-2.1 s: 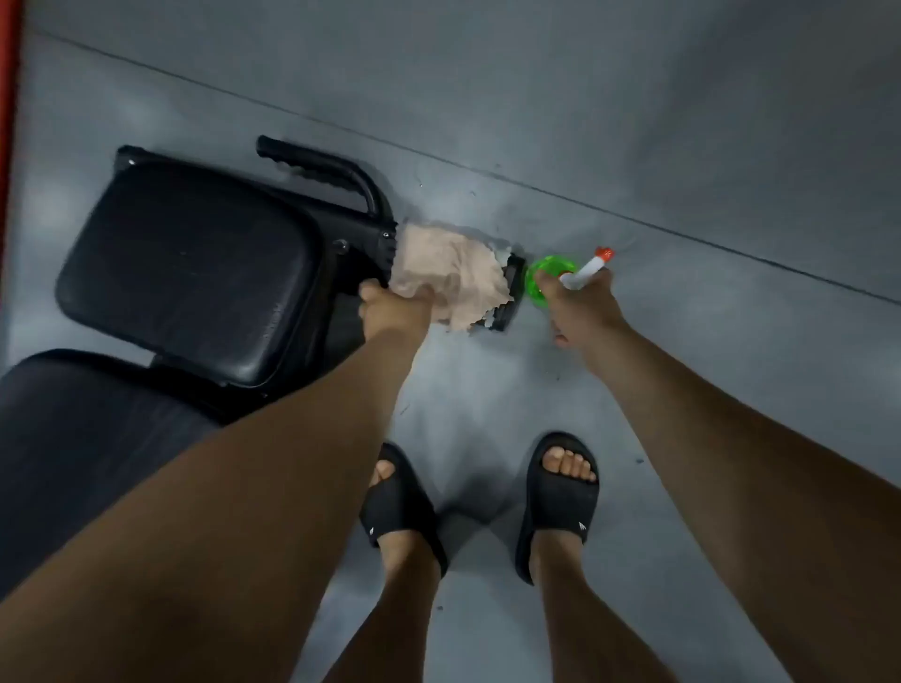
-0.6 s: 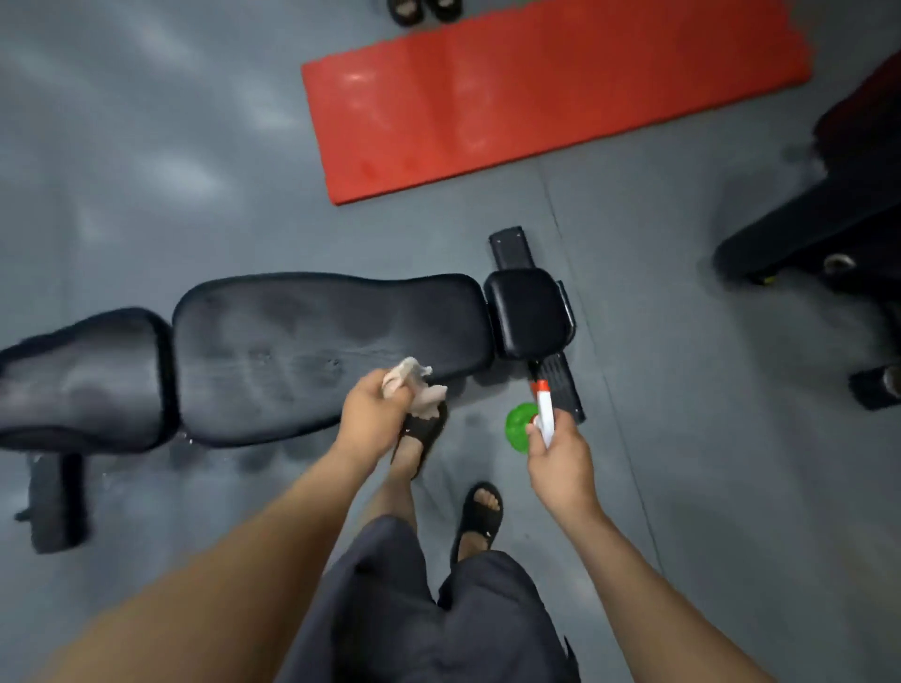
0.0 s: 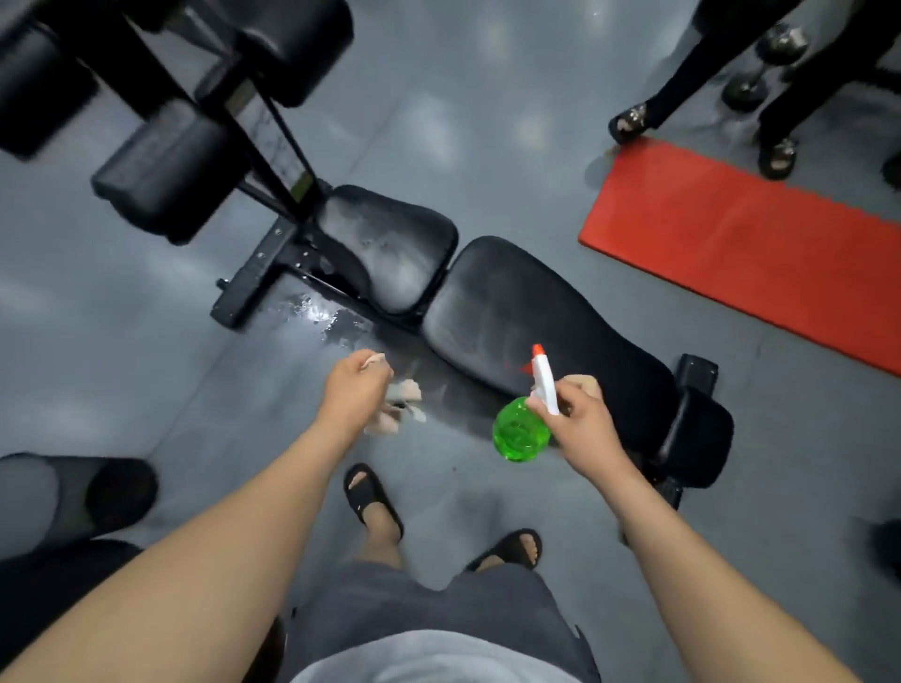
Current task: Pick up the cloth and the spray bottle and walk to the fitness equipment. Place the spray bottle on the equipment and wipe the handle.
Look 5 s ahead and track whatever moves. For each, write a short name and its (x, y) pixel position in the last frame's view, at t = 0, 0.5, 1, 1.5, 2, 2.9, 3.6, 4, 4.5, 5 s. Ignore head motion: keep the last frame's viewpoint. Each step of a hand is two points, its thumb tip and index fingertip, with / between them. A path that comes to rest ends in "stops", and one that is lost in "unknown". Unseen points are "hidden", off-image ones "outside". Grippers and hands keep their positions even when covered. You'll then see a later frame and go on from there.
beige cloth: (393, 400) (125, 310) (70, 141) (104, 27) (137, 24) (161, 36) (110, 39) (70, 1) (141, 75) (143, 88)
light blue cloth: (412, 411) (129, 305) (49, 121) outside outside outside outside outside (174, 0) (208, 30)
green spray bottle: (524, 424) (258, 316) (199, 157) (201, 32) (207, 10) (231, 9) outside outside (278, 91) (274, 71)
left hand: (384, 371)/(389, 379) (105, 251)/(116, 253) (51, 88)/(46, 77) outside outside (134, 7)/outside (99, 3)/outside outside (162, 15)/(168, 31) (220, 58)/(206, 38)
right hand: (529, 407)/(533, 405) (226, 234)/(234, 277) (171, 112)/(161, 110) outside outside outside outside outside (248, 58)/(243, 38) (241, 14)/(242, 7)

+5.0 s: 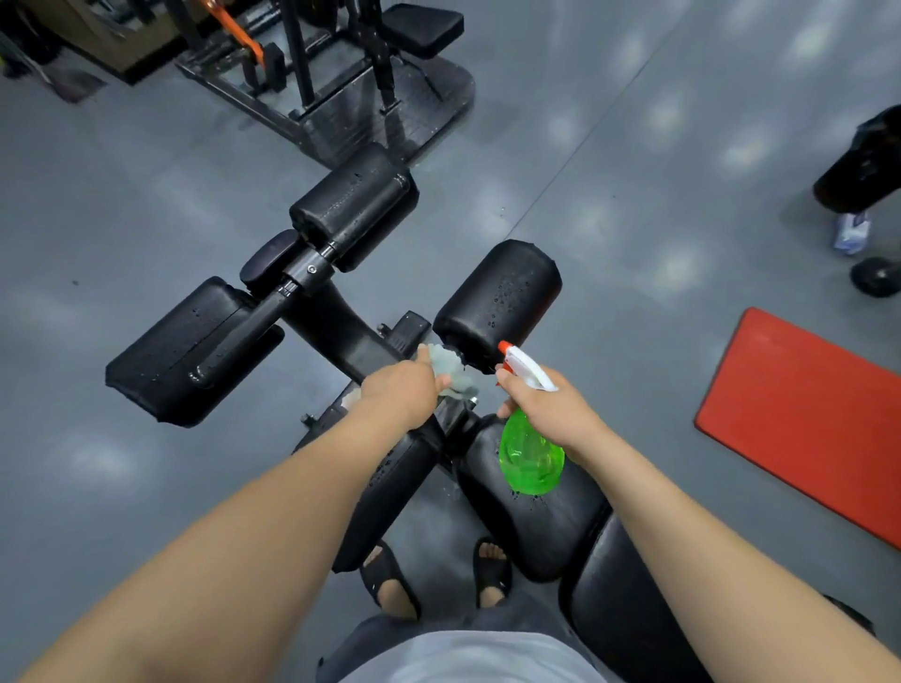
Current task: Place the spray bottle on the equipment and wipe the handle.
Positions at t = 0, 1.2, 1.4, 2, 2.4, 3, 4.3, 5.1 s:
beige cloth: (352, 400) (258, 420) (180, 425) (135, 448) (206, 388) (283, 367) (383, 404) (411, 415)
green spray bottle: (531, 446) (434, 420) (439, 409) (400, 425) (431, 376) (457, 327) (514, 430) (499, 452)
left hand: (441, 373)/(422, 334) (287, 349)/(292, 343) (181, 337)/(198, 339) (121, 373)/(141, 376) (207, 312)/(219, 314) (288, 293)/(279, 271) (372, 331)/(356, 340) (411, 351)/(414, 362)
right hand: (498, 371)/(494, 353) (324, 390)/(297, 368) (334, 369)/(301, 333) (260, 383)/(219, 378) (334, 310)/(318, 303) (384, 250)/(361, 243) (495, 368)/(507, 389) (521, 448)/(531, 450)

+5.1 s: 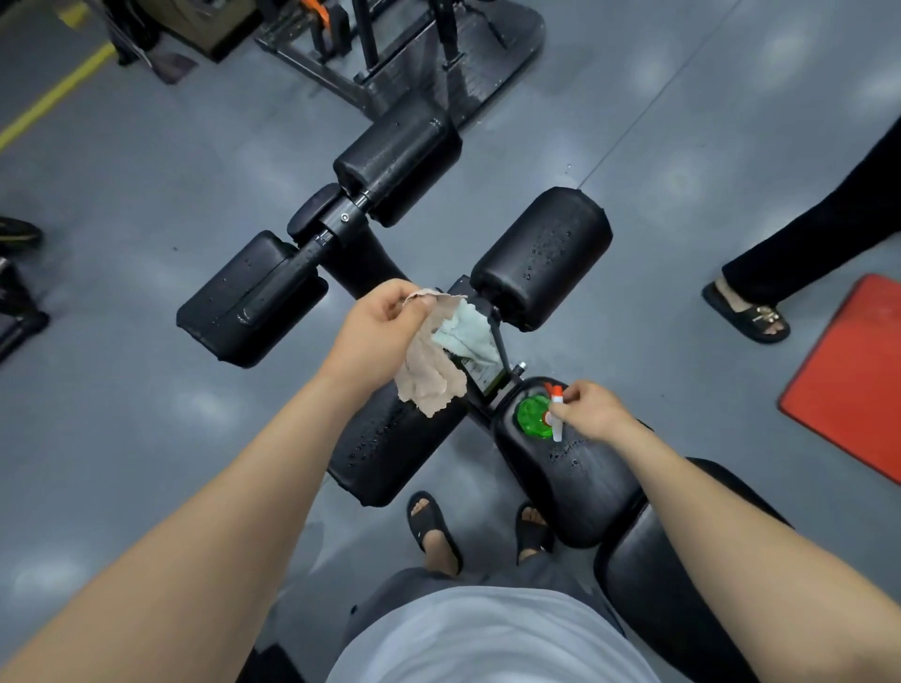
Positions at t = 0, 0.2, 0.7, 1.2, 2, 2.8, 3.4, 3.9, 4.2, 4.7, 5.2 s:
beige cloth: (427, 359) (422, 359) (401, 334) (432, 312) (382, 316) (334, 272) (325, 281) (300, 270) (305, 308) (299, 305) (270, 339)
left hand: (428, 295)/(432, 306) (418, 291)/(427, 308) (377, 311)/(350, 321) (407, 286)/(423, 311) (342, 284)/(353, 294) (321, 237)/(310, 237) (334, 248)/(320, 266) (301, 275)/(276, 274) (307, 277)/(293, 277) (301, 276)/(289, 285) (283, 306)/(267, 319)
right hand: (554, 408)/(564, 410) (536, 355)/(546, 368) (427, 309)/(441, 324) (435, 253)/(446, 275) (388, 290)/(403, 297) (349, 258)/(359, 282) (362, 279)/(358, 295) (316, 201)/(320, 205) (314, 216)/(308, 223) (312, 211)/(305, 223) (301, 209)/(313, 224)

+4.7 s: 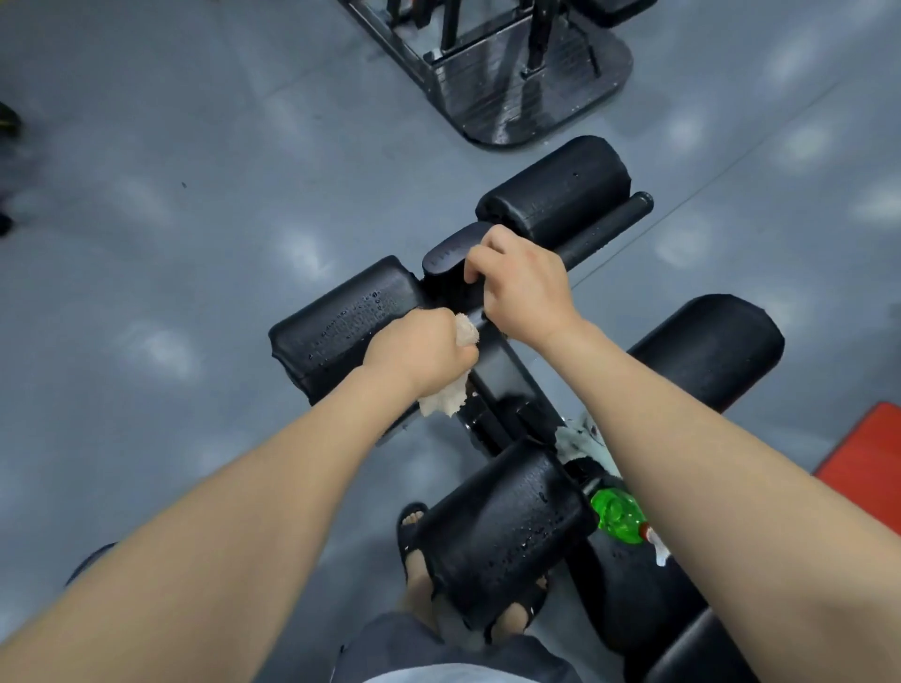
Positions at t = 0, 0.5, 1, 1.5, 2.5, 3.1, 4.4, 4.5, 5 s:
beige cloth: (450, 377) (408, 412) (403, 413) (413, 373) (444, 349) (478, 327) (448, 341) (443, 346) (426, 350)
left hand: (460, 343)/(443, 350) (432, 375)/(408, 385) (429, 376)/(408, 386) (394, 384)/(389, 392) (452, 363)/(422, 354) (489, 336)/(465, 354) (469, 358)/(435, 354) (455, 362)/(430, 358) (421, 374)/(402, 378)
right hand: (500, 273)/(478, 279) (497, 273)/(490, 285) (496, 272)/(490, 280) (496, 273)/(491, 281) (496, 270)/(490, 282) (539, 292)/(535, 286) (535, 288)/(547, 298) stops

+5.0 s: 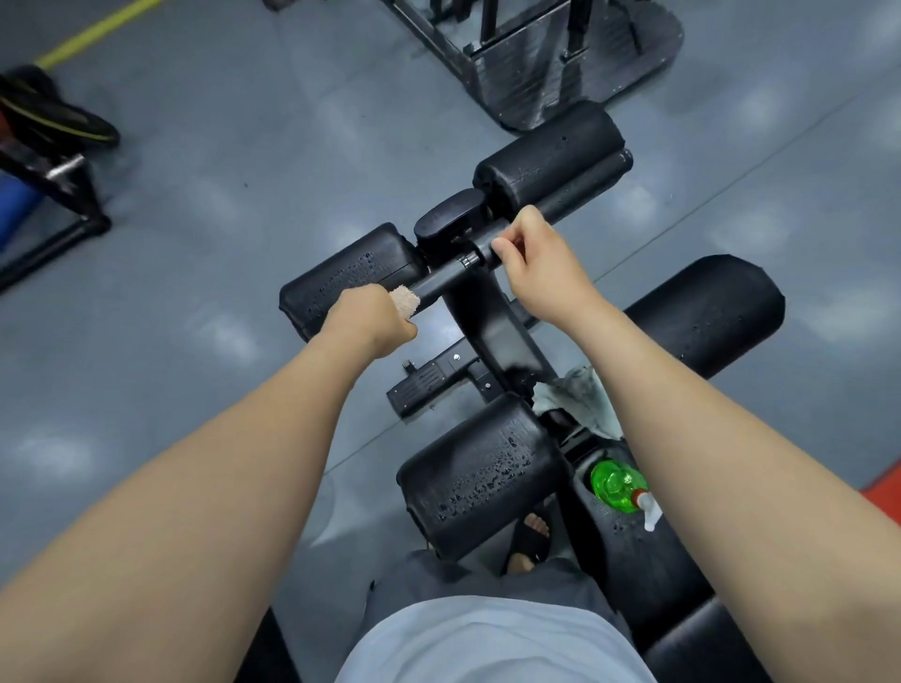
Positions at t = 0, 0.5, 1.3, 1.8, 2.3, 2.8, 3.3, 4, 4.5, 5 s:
beige cloth: (404, 301) (373, 313) (528, 274) (563, 232) (567, 227) (582, 210) (597, 195) (625, 179) (628, 170) (635, 192)
left hand: (400, 324)/(381, 326) (373, 327)/(346, 329) (541, 256)/(513, 272) (515, 171)/(532, 150) (561, 224)/(528, 200) (564, 212)/(549, 210) (591, 196)/(585, 204) (626, 175)/(608, 179) (635, 136)/(619, 179) (645, 169)/(614, 166)
right hand: (501, 239)/(511, 248) (501, 240)/(509, 247) (576, 251)/(584, 278) (592, 242)/(591, 252) (577, 235)/(580, 254) (597, 217)/(606, 238) (613, 198)/(617, 220) (647, 188)/(635, 211) (648, 169)/(631, 194) (645, 211)/(628, 235)

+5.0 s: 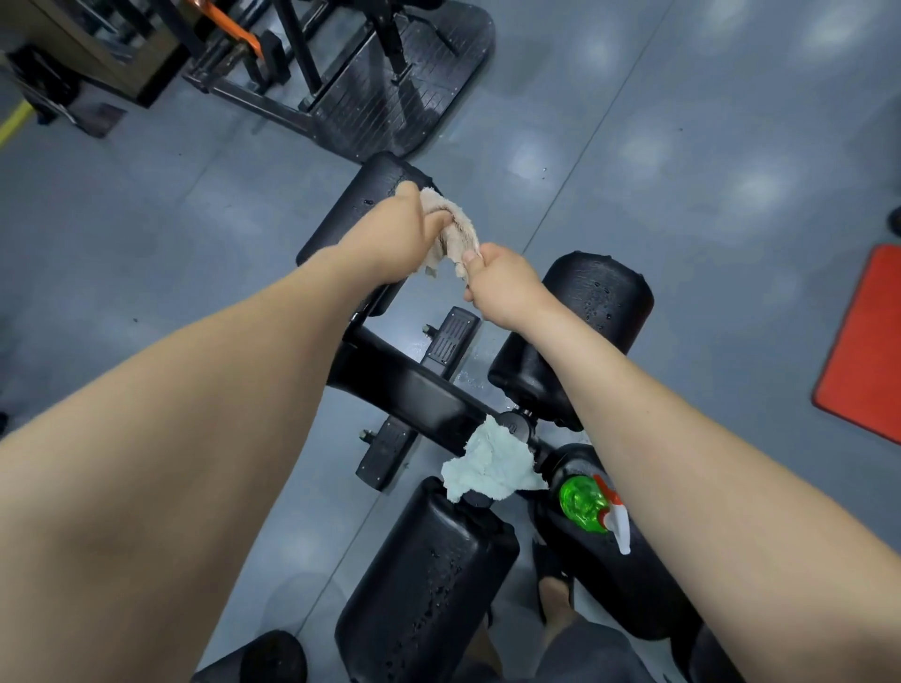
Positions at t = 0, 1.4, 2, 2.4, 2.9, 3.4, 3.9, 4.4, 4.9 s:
beige cloth: (449, 235) (359, 261) (406, 247) (428, 213) (416, 225) (378, 281) (388, 244) (401, 235) (405, 236)
left hand: (445, 212)/(416, 218) (310, 256)/(323, 257) (414, 259)/(380, 251) (438, 201)/(404, 218) (411, 207)/(395, 228) (343, 283)/(347, 275) (326, 298)/(334, 340) (311, 295)/(321, 335) (313, 299)/(318, 335)
right hand: (468, 250)/(467, 276) (433, 294)/(429, 308) (467, 297)/(451, 307) (475, 280)/(470, 293) (465, 259)/(464, 275) (385, 231)/(366, 223) (398, 232)/(397, 219) (415, 236)/(401, 204) (411, 220)/(401, 200)

